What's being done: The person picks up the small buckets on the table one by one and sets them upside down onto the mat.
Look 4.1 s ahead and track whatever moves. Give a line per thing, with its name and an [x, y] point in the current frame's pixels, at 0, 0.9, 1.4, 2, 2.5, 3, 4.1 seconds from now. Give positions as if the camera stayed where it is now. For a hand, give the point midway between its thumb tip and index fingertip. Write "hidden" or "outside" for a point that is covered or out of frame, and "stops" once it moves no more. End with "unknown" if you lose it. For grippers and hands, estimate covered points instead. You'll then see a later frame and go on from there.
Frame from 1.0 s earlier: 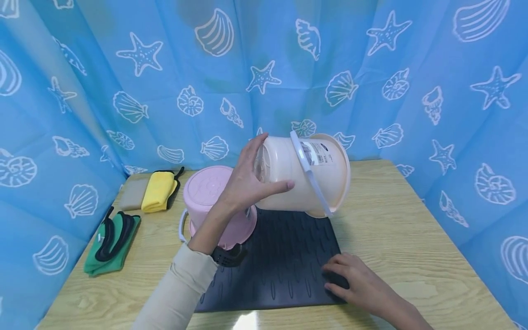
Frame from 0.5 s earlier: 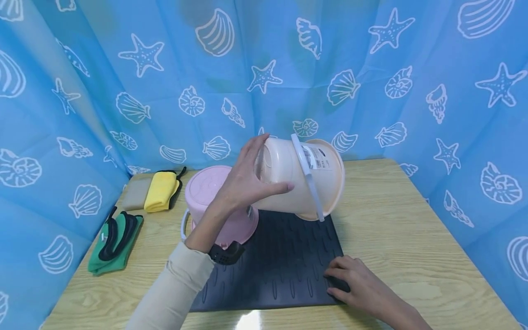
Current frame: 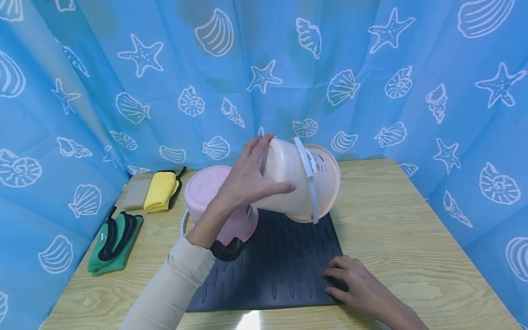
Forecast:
cream plastic bucket with white handle: [300, 180] [296, 192] [296, 195] [294, 197] [294, 198] [296, 198] [299, 199]
left hand: [287, 158] [302, 171] [303, 170] [304, 173] [308, 173] [315, 174] [322, 176]

